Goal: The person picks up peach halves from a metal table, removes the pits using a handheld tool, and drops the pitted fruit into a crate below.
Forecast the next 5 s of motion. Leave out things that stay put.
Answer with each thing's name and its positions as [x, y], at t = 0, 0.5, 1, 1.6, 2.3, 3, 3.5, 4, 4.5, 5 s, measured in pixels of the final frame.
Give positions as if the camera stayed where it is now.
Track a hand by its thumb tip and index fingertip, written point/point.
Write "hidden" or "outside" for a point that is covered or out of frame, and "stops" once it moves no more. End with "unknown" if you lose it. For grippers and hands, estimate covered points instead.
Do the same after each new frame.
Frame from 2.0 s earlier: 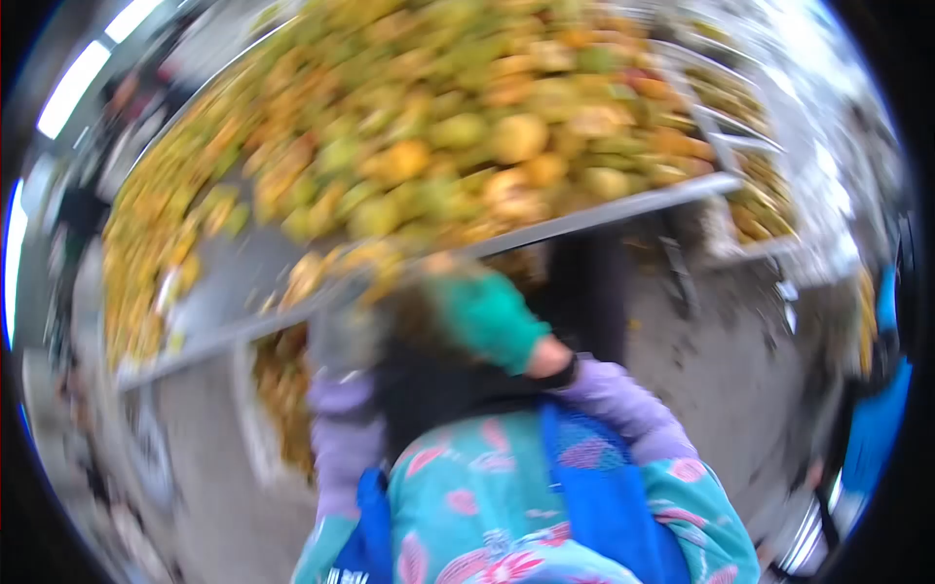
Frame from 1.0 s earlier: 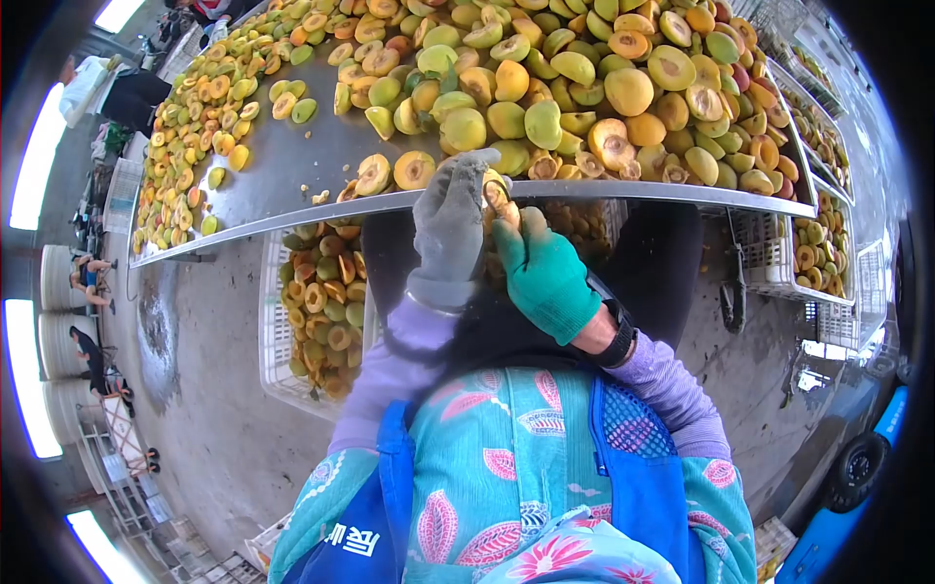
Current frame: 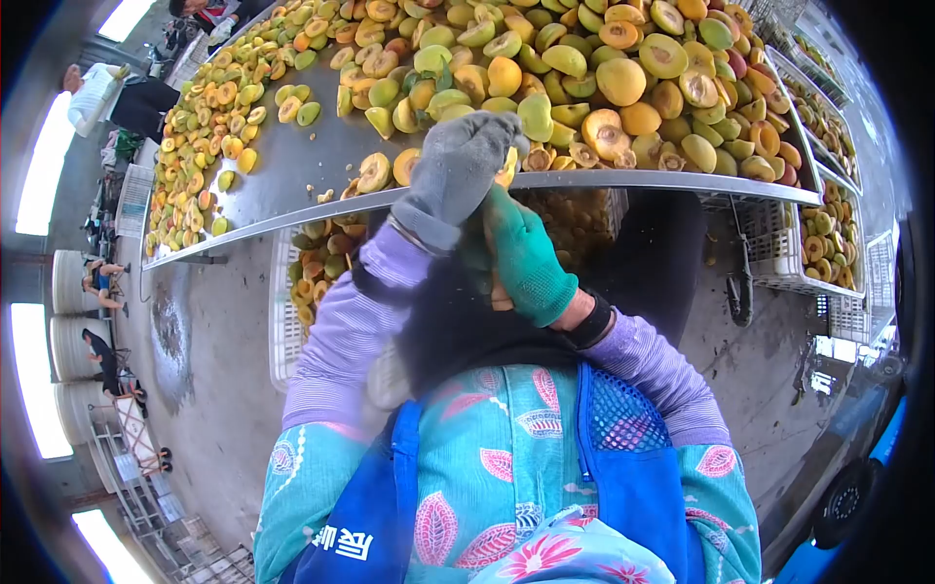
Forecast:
wooden-handled pitting tool: [497, 241] [511, 248] [536, 220] [475, 204] [490, 220] [504, 254] [507, 248] [513, 249] [527, 251] [543, 216]
yellow peach half: [505, 168] [483, 169] hidden hidden hidden hidden hidden hidden hidden hidden
yellow peach half: [373, 172] [373, 172] [382, 157] [458, 187] [482, 190] [504, 179] [513, 178] [505, 174] [351, 238] hidden
left hand: [509, 125]/[513, 125] [456, 134]/[499, 144] [384, 163]/[376, 148] [456, 175]/[459, 156] [468, 166]/[480, 161] [508, 144]/[514, 155] [510, 166]/[522, 149] [505, 135]/[523, 154] [345, 212]/[358, 204] [408, 149]/[414, 145]
right hand: [492, 183]/[457, 214] [506, 198]/[495, 241] [534, 170]/[512, 204] [466, 215]/[480, 225] [477, 227]/[480, 237] [499, 192]/[478, 223] [502, 182]/[475, 200] [507, 187]/[486, 223] [529, 198]/[520, 241] [544, 173]/[522, 201]

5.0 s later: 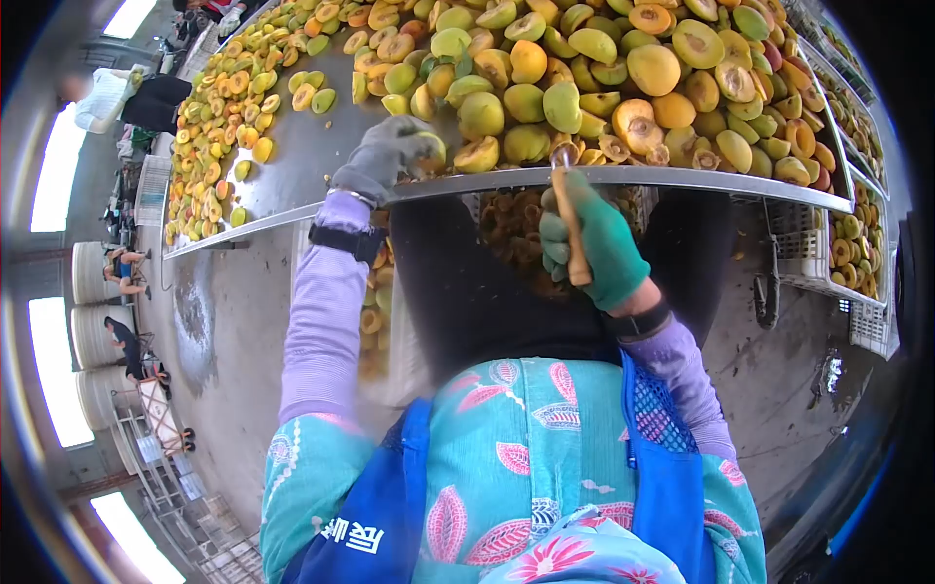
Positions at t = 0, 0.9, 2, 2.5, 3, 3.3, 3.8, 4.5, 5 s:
wooden-handled pitting tool: [570, 219] [508, 205] [524, 260] [524, 258] [528, 135] [499, 117] [547, 121] [506, 148] [518, 148]
yellow-green peach half: [428, 152] [503, 181] [519, 178] [523, 181] [514, 123] [495, 116] hidden hidden hidden
left hand: [427, 141]/[433, 136] [481, 155]/[501, 149] [516, 156]/[519, 144] [509, 146]/[524, 124] [494, 83]/[523, 101] [479, 91]/[506, 105] [475, 132]/[484, 105] [457, 110]/[483, 103] [464, 93]/[489, 84]
right hand: [572, 173]/[548, 202] [496, 218]/[515, 221] [513, 203]/[494, 237] [525, 185]/[506, 229] [522, 138]/[521, 168] [519, 132]/[500, 166] [543, 90]/[540, 92] [497, 156]/[512, 175] [510, 159]/[508, 174]

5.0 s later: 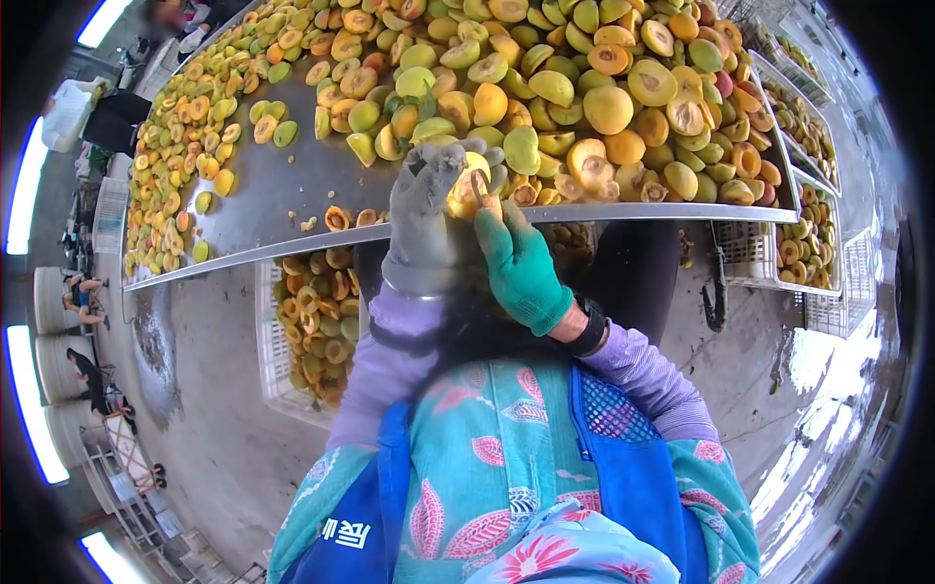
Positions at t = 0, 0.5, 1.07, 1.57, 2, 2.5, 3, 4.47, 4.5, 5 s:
wooden-handled pitting tool: [486, 201] [493, 212] [499, 210] [494, 213] [499, 245] [513, 255] [527, 266] [463, 218] [470, 224] [488, 282]
yellow-orange peach half: [467, 185] [473, 193] [476, 192] [490, 186] [503, 163] [505, 182] hidden hidden hidden hidden
yellow-green peach half: [361, 147] [361, 147] [361, 147] [361, 147] [361, 147] [361, 147] [361, 147] [464, 187] [467, 193] [480, 211]
left hand: [441, 155]/[461, 142] [446, 164]/[462, 163] [442, 161]/[469, 143] [474, 150]/[494, 148] [509, 138]/[517, 137] [499, 141]/[521, 173] [302, 268]/[300, 259] [449, 162]/[460, 165] [457, 169]/[462, 171] [490, 178]/[492, 181]
right hand: [481, 214]/[477, 225] [487, 218]/[467, 232] [489, 218]/[479, 234] [485, 210]/[473, 231] [501, 181]/[474, 225] [502, 196]/[485, 231] [515, 212]/[506, 251] [452, 224]/[450, 234] [455, 227]/[452, 244] [477, 220]/[465, 264]

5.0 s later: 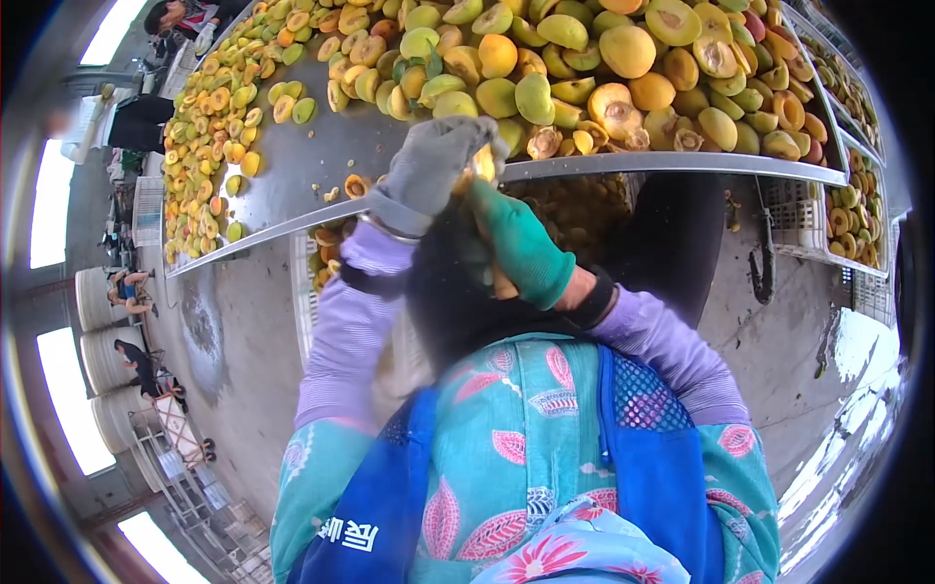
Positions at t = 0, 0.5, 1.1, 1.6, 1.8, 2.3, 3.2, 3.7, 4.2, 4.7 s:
wooden-handled pitting tool: [492, 241] [517, 237] [490, 128] [465, 151] [472, 155] [485, 166] [508, 211] [512, 223] [559, 212] [507, 156]
yellow-green peach half: [482, 164] [369, 222] hidden hidden hidden hidden hidden hidden hidden hidden
green peach half: [454, 107] [454, 107] [454, 107] [411, 113] [435, 139] [469, 141] [503, 145] [481, 141] hidden hidden
yellow peach half: hidden hidden hidden hidden hidden hidden hidden hidden [441, 119] [416, 132]
left hand: [488, 127]/[495, 132] [375, 195]/[381, 185] [412, 118]/[412, 88] [396, 118]/[407, 92] [424, 143]/[431, 123] [442, 124]/[454, 115] [497, 126]/[510, 106] [435, 120]/[472, 120] [410, 173]/[405, 148] [389, 123]/[429, 93]
right hand: [477, 173]/[466, 222] [510, 180]/[508, 232] [492, 132]/[490, 152] [456, 165]/[476, 168] [458, 167]/[477, 172] [470, 177]/[490, 187] [491, 157]/[476, 202] [504, 165]/[497, 213] [557, 167]/[540, 206] [496, 164]/[499, 193]

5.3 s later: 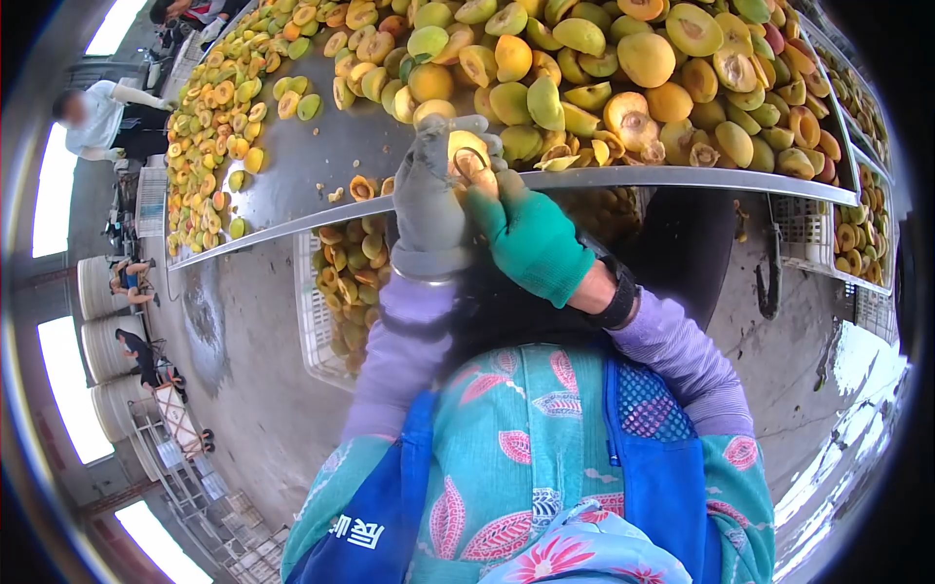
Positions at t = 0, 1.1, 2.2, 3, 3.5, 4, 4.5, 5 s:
wooden-handled pitting tool: [482, 181] [540, 237] [489, 194] [572, 237] [484, 177] [484, 190] [504, 254] [558, 236]
pale yellow peach half: [434, 114] [433, 119] [486, 161] hidden hidden hidden hidden hidden
yellow-orange peach half: [458, 162] [458, 162] [458, 162] [458, 162] [455, 154] [474, 164] [501, 167] hidden
left hand: [430, 125]/[472, 123] [431, 125]/[413, 112] [456, 130]/[481, 130] [366, 197]/[358, 198] [451, 153]/[450, 131] [443, 130]/[468, 128] [499, 129]/[509, 131] [329, 209]/[312, 207]
right hand: [474, 196]/[493, 200] [532, 190]/[516, 226] [477, 200]/[489, 206] [570, 183]/[557, 220] [476, 191]/[496, 199] [473, 201]/[489, 208] [487, 192]/[478, 235] [560, 180]/[555, 212]

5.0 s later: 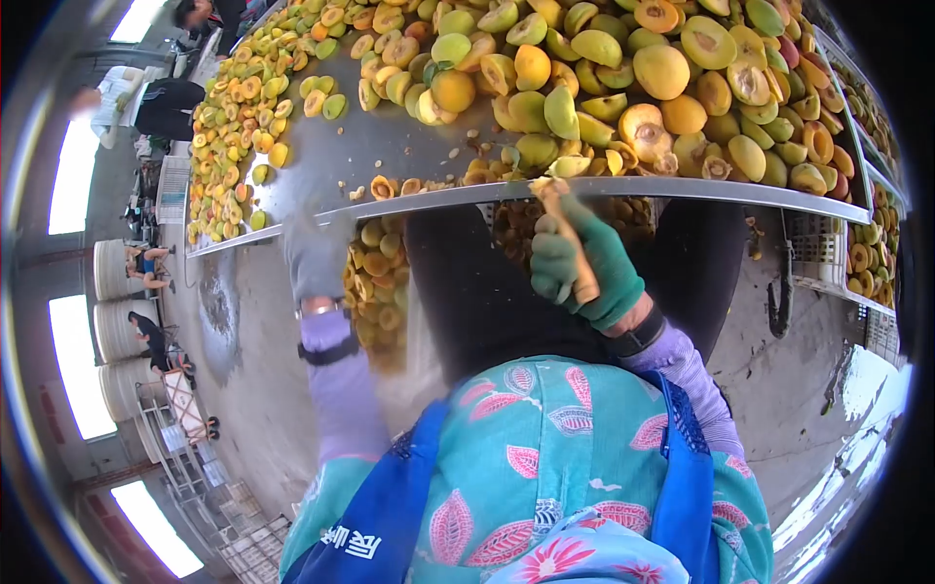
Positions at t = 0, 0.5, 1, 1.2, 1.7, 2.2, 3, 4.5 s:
wooden-handled pitting tool: [567, 241] [530, 168] [494, 176] [493, 186] [505, 238] [542, 265] [509, 189] [539, 202]
orange peach half: [451, 91] [424, 107] [470, 165] [479, 170] [506, 161] [391, 221] hidden hidden
orange peach half: hidden hidden hidden hidden hidden [469, 153] [463, 174] [489, 200]
left hand: [349, 206]/[333, 203] [402, 103]/[426, 81] [480, 162]/[476, 135] [475, 151]/[476, 138] [492, 130]/[499, 137] [386, 189]/[405, 188] [456, 145]/[481, 131] [496, 182]/[498, 155]
right hand: [572, 187]/[565, 217] [527, 170]/[520, 195] [482, 187]/[505, 196] [483, 203]/[510, 205] [495, 193]/[473, 219] [536, 204]/[530, 254] [501, 195]/[519, 209] [520, 208]/[525, 219]

